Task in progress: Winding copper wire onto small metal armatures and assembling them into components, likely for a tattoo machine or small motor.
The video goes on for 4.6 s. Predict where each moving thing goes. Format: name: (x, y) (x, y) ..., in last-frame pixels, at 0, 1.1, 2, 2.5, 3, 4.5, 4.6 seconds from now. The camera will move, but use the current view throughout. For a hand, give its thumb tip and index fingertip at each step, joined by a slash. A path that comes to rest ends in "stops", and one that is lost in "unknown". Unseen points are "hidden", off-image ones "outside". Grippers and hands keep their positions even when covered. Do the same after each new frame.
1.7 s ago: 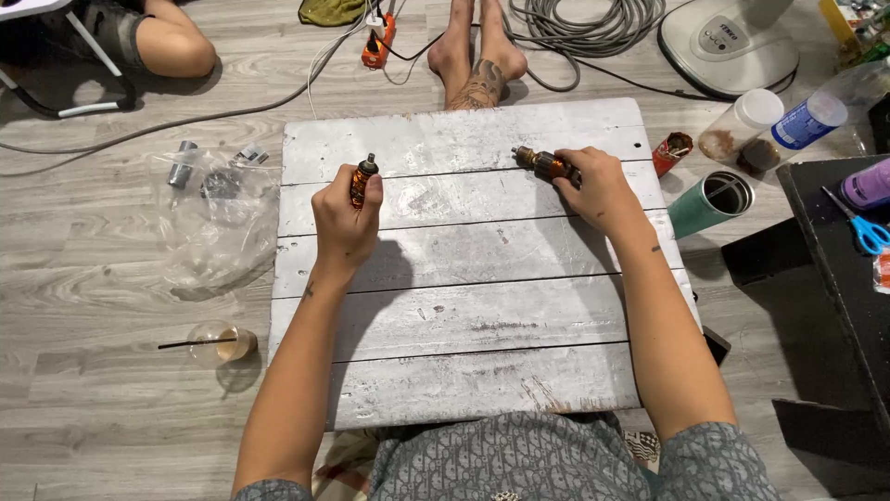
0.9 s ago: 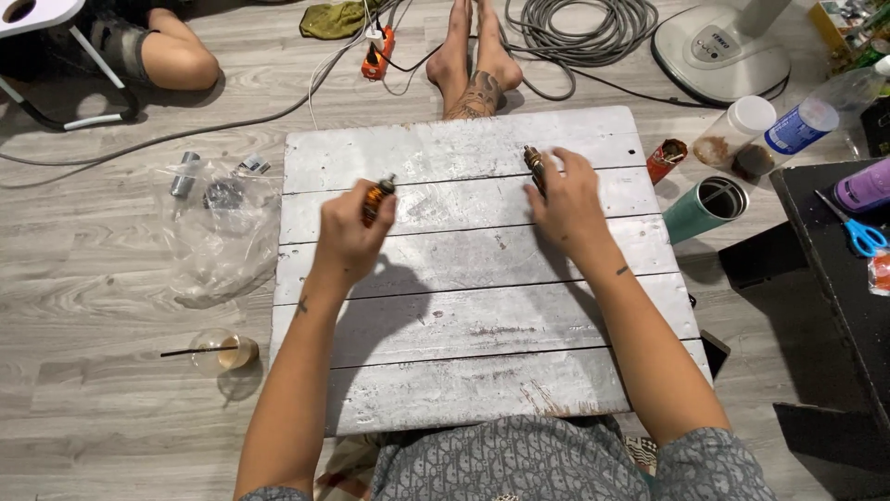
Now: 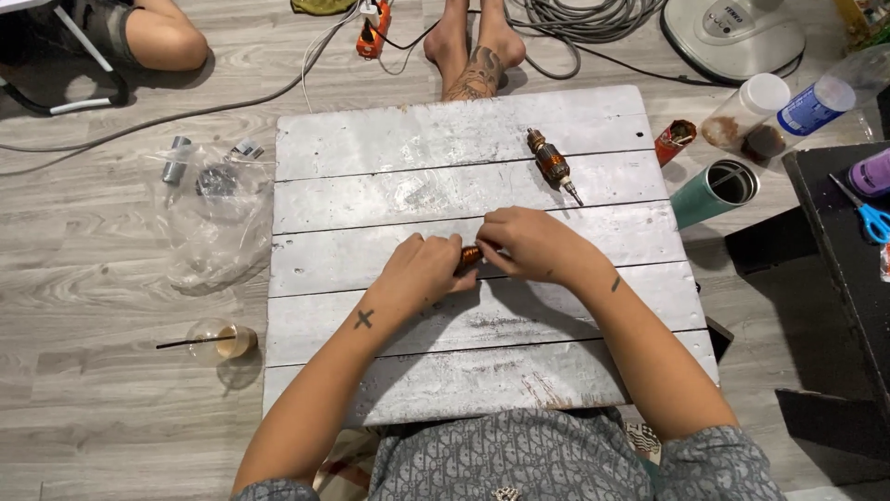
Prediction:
armature with bright copper windings: (463, 257) (447, 246) (442, 251) (439, 262) (439, 248) (439, 228) (441, 228)
left hand: (473, 276)/(446, 258) (460, 257)/(442, 256) (444, 267)/(436, 261) (449, 277)/(452, 263) (441, 263)/(434, 261) (466, 238)/(446, 239) (467, 228)/(452, 241)
right hand: (482, 246)/(499, 248) (475, 248)/(481, 253) (466, 254)/(476, 256) (476, 242)/(465, 244) (465, 247)/(471, 249) (474, 233)/(471, 235) (474, 233)/(474, 235)

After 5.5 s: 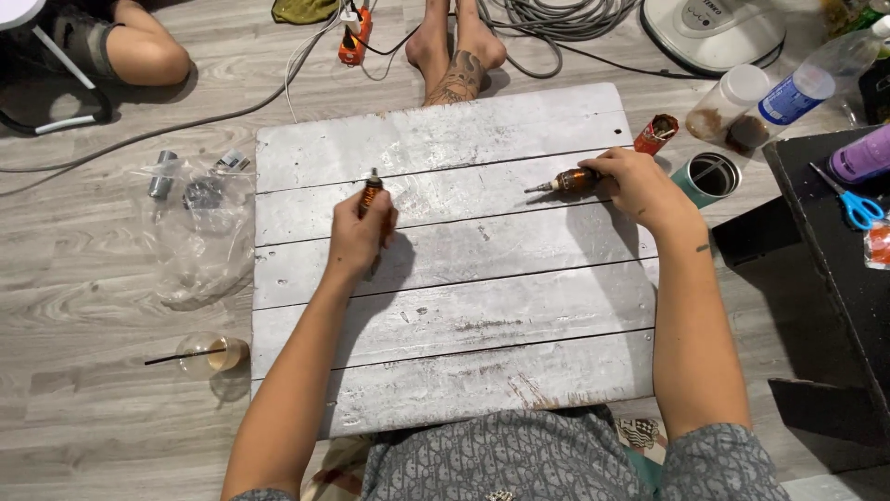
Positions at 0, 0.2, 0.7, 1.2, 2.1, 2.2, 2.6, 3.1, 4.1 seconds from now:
armature with bright copper windings: (370, 205) (340, 201) (277, 194) (155, 197) (158, 219) (188, 215) (396, 233) (458, 290) (453, 268)
left hand: (391, 188)/(391, 216) (351, 173)/(359, 200) (261, 156)/(283, 178) (121, 161)/(147, 179) (149, 174)/(165, 198) (191, 183)/(203, 196) (425, 234)/(420, 244) (475, 301)/(452, 298) (452, 284)/(442, 275)
right hand: (609, 186)/(577, 170) (606, 187)/(579, 170) (597, 185)/(582, 166) (597, 187)/(578, 159) (588, 195)/(589, 158) (591, 193)/(593, 142) (432, 248)/(416, 209) (473, 252)/(475, 258) (467, 249)/(476, 249)

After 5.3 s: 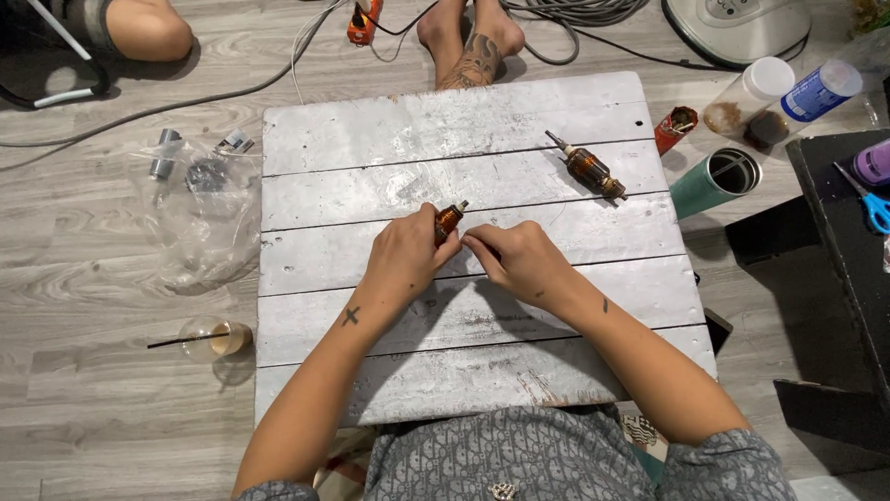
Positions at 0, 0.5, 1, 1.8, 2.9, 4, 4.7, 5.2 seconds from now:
armature with bright copper windings: (441, 228) (436, 222) (418, 217) (392, 202) (429, 239) (442, 244) (443, 244) (447, 266)
left hand: (455, 233)/(434, 231) (452, 224)/(434, 232) (446, 209)/(433, 238) (423, 193)/(411, 213) (450, 242)/(443, 237) (454, 260)/(438, 249) (457, 258)/(439, 248) (458, 277)/(443, 270)
right hand: (472, 239)/(466, 242) (472, 236)/(464, 240) (482, 222)/(464, 201) (466, 230)/(465, 175) (476, 235)/(471, 239) (467, 245)/(478, 251) (462, 244)/(471, 250) (473, 227)/(481, 235)

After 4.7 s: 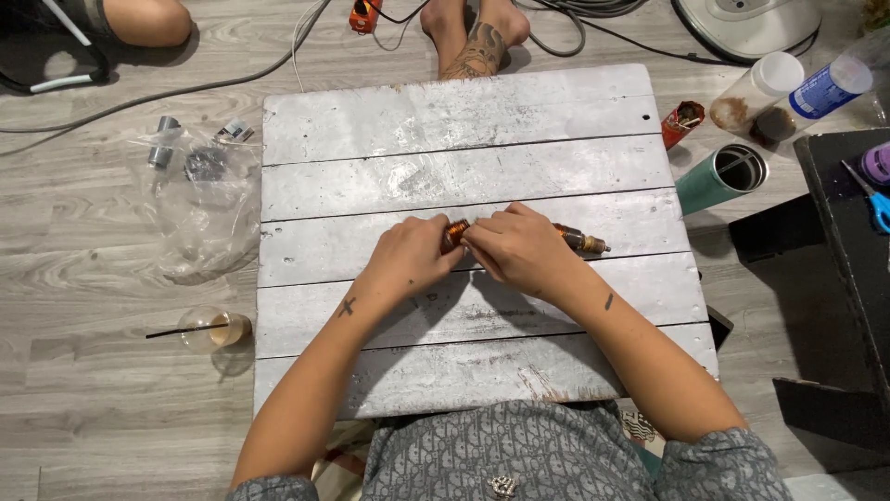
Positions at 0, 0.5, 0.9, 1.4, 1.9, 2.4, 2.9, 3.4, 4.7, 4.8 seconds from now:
armature with bright copper windings: (446, 238) (450, 260) (441, 232) (438, 220) (421, 204) (383, 185) (336, 187) (277, 175) (127, 195) (132, 195)
armature with dark core and copper windings: (567, 239) (567, 239) (567, 239) (567, 239) (567, 239) (555, 287) (574, 201) (554, 198) (612, 169) (613, 167)
left hand: (461, 252)/(442, 241) (461, 272)/(446, 265) (458, 241)/(442, 241) (466, 211)/(451, 243) (444, 195)/(433, 238) (400, 164)/(404, 216) (336, 143)/(355, 185) (244, 129)/(280, 161) (60, 177)/(106, 177) (69, 168)/(113, 169)
right hand: (466, 238)/(475, 245) (478, 221)/(485, 229) (469, 228)/(471, 232) (479, 219)/(479, 234) (497, 219)/(491, 182) (558, 308)/(553, 269) (570, 224)/(562, 190) (572, 212)/(562, 177) (609, 185)/(615, 155) (609, 183)/(617, 154)

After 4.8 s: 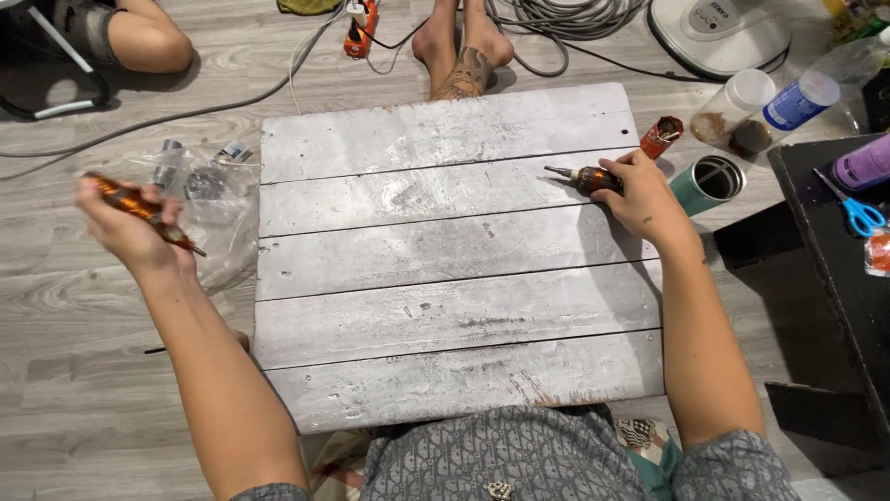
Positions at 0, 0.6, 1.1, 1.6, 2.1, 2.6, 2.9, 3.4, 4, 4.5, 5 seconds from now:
armature with bright copper windings: (140, 210) (380, 221) (436, 274) (428, 250) (442, 253) (452, 278) (441, 249) (449, 281) (431, 267) (421, 241) (429, 250)
left hand: (83, 185)/(123, 186) (408, 218)/(397, 246) (460, 276)/(444, 293) (443, 267)/(430, 264) (450, 267)/(440, 261) (455, 291)/(449, 275) (450, 263)/(436, 257) (453, 295)/(446, 286) (442, 277)/(438, 273) (433, 257)/(421, 249) (437, 266)/(424, 262)
right hand: (596, 195)/(602, 167) (424, 237)/(432, 185) (469, 242)/(465, 252) (461, 254)/(469, 274) (471, 260)/(482, 270) (479, 231)/(478, 232) (471, 260)/(475, 266) (476, 227)/(471, 229) (468, 236)/(463, 236) (463, 257)/(460, 259) (460, 254)/(458, 259)

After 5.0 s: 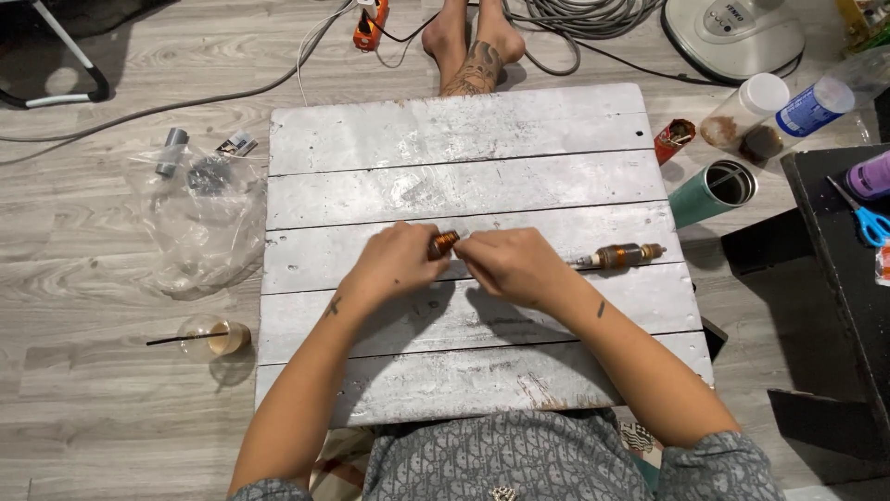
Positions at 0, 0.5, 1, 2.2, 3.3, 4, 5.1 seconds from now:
armature with bright copper windings: (435, 248) (446, 282) (439, 245) (452, 255) (439, 221) (466, 276) (460, 267)
left hand: (443, 264)/(430, 260) (449, 296)/(441, 294) (456, 257)/(449, 253) (451, 271)/(437, 261) (455, 227)/(438, 234) (470, 287)/(455, 283) (477, 275)/(469, 272)
right hand: (468, 253)/(465, 258) (479, 233)/(476, 240) (474, 240)/(474, 252) (481, 238)/(489, 254) (482, 238)/(474, 242) (498, 242)/(484, 247) (496, 237)/(486, 251)

